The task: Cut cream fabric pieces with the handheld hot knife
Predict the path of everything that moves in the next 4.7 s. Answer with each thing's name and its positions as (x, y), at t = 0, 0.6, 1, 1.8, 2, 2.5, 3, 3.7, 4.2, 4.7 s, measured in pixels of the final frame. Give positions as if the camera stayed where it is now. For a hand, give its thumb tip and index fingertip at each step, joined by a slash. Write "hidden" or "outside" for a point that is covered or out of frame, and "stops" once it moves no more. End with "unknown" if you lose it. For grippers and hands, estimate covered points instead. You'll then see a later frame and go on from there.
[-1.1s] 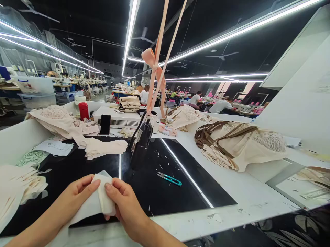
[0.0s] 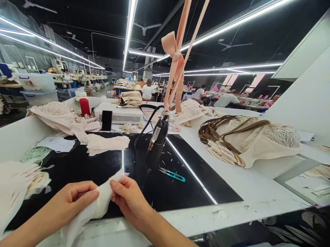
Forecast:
cream fabric piece: (99, 202) (87, 197) (92, 189) (75, 185) (75, 185) (77, 183) (78, 182) (98, 178) stops
black handheld hot knife: (157, 142) (157, 142) (157, 142) (157, 142) (157, 142) (157, 142) (157, 142) (148, 135) (150, 148) (152, 151)
left hand: (103, 198)/(97, 206) (57, 196)/(62, 192) (66, 181)/(65, 185) (101, 191)/(109, 181) (99, 192)/(110, 179) (96, 191)/(108, 179) (94, 192)/(107, 177) (107, 187)/(114, 184) (125, 198)/(122, 199) (125, 193)/(125, 197)
right hand: (111, 183)/(108, 186) (110, 175)/(109, 177) (116, 164)/(113, 167) (102, 201)/(104, 206) (103, 203)/(105, 208) (103, 200)/(100, 201) (137, 150)/(166, 133) (131, 146)/(142, 136) (129, 157)/(140, 149) (132, 160)/(142, 147)

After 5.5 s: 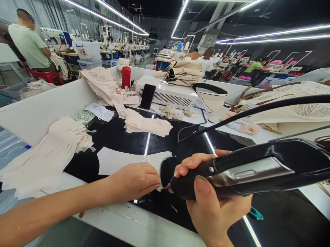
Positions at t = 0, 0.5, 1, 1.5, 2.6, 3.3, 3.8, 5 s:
black handheld hot knife: (246, 172) (245, 171) (243, 173) (243, 173) (241, 169) (243, 170) (242, 172) (238, 167)
left hand: (159, 185)/(158, 188) (158, 180)/(157, 187) (155, 183)/(161, 189) (154, 184)/(159, 188) (150, 183)/(159, 187) stops
right hand: (196, 169)/(217, 153) (194, 168)/(217, 154) (197, 172)/(217, 154) (195, 171)/(217, 154) (186, 165)/(213, 160) (189, 167)/(213, 157) (183, 168)/(213, 159) (184, 164)/(213, 155)

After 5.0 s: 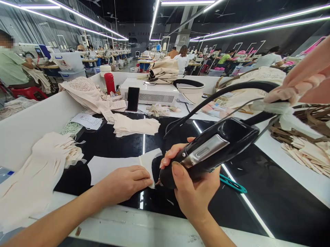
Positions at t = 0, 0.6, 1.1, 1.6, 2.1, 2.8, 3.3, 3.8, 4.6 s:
cream fabric piece: (124, 163) (124, 163) (124, 163) (125, 169) (117, 174) (114, 171) stops
black handheld hot knife: (209, 151) (205, 150) (201, 150) (218, 155) (227, 143) (220, 141) (225, 142) (221, 141) (225, 142)
left hand: (144, 182)/(154, 183) (144, 182)/(153, 184) (143, 181)/(154, 183) (136, 188)/(148, 196) (159, 185)/(166, 188) (159, 184)/(164, 181) stops
right hand: (167, 158)/(189, 144) (165, 158)/(187, 143) (163, 157)/(185, 143) (174, 159)/(196, 148) (186, 146)/(206, 143) (186, 145)/(202, 143) (189, 143)/(204, 140) (186, 144)/(201, 141) (189, 144)/(205, 140)

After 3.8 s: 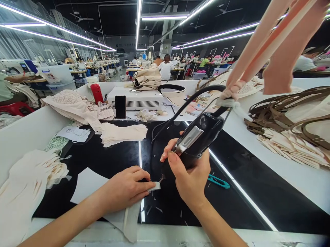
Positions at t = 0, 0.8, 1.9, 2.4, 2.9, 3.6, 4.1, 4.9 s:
black handheld hot knife: (193, 142) (196, 142) (193, 142) (193, 142) (194, 142) (196, 148) (196, 150) (197, 145)
left hand: (148, 190)/(156, 186) (148, 191)/(155, 185) (148, 190)/(155, 185) (148, 190)/(155, 185) (148, 189)/(155, 185) (142, 183)/(151, 182) (140, 191)/(149, 189) (139, 189)/(148, 187)
right hand: (165, 148)/(178, 143) (167, 147)/(181, 143) (166, 147)/(180, 141) (165, 147)/(178, 142) (168, 146)/(181, 139) (167, 153)/(179, 146) (166, 155)/(181, 148) (169, 151)/(183, 138)

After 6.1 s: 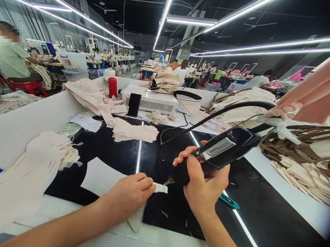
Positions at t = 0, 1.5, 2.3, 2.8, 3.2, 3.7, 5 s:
cream fabric piece: (112, 180) (111, 180) (125, 172) (125, 170) (126, 171) (127, 172) (128, 175)
black handheld hot knife: (216, 154) (221, 165) (223, 180) (220, 180) (223, 179) (211, 160) (209, 158)
left hand: (144, 189)/(153, 189) (130, 193)/(146, 194) (133, 186)/(145, 183) (144, 204)/(150, 187) (146, 222)/(154, 194) (150, 226)/(154, 196) (146, 234)/(153, 204)
right hand: (186, 152)/(201, 145) (184, 162)/(205, 153) (179, 175)/(198, 174) (178, 176)/(200, 167) (184, 175)/(202, 163) (178, 157)/(194, 151) (175, 158)/(192, 152)

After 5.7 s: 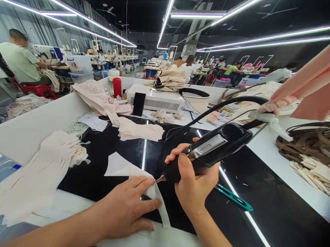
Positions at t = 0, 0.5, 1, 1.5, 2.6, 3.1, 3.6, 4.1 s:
cream fabric piece: (135, 173) (139, 172) (136, 181) (138, 181) (138, 178) stops
black handheld hot knife: (208, 151) (202, 144) (239, 169) (241, 182) (244, 186) (241, 184) (226, 166) (220, 165)
left hand: (155, 232)/(160, 203) (136, 190)/(150, 187) (134, 199)/(145, 202) (130, 197)/(139, 207) (149, 201)/(156, 202) (147, 201)/(156, 204) (146, 202)/(157, 204) (144, 199)/(157, 204)
right hand: (177, 150)/(194, 144) (174, 144)/(188, 142) (196, 168)/(213, 155) (199, 180)/(213, 166) (198, 183)/(211, 166) (197, 185)/(210, 165) (189, 166)/(203, 153) (184, 164)/(198, 152)

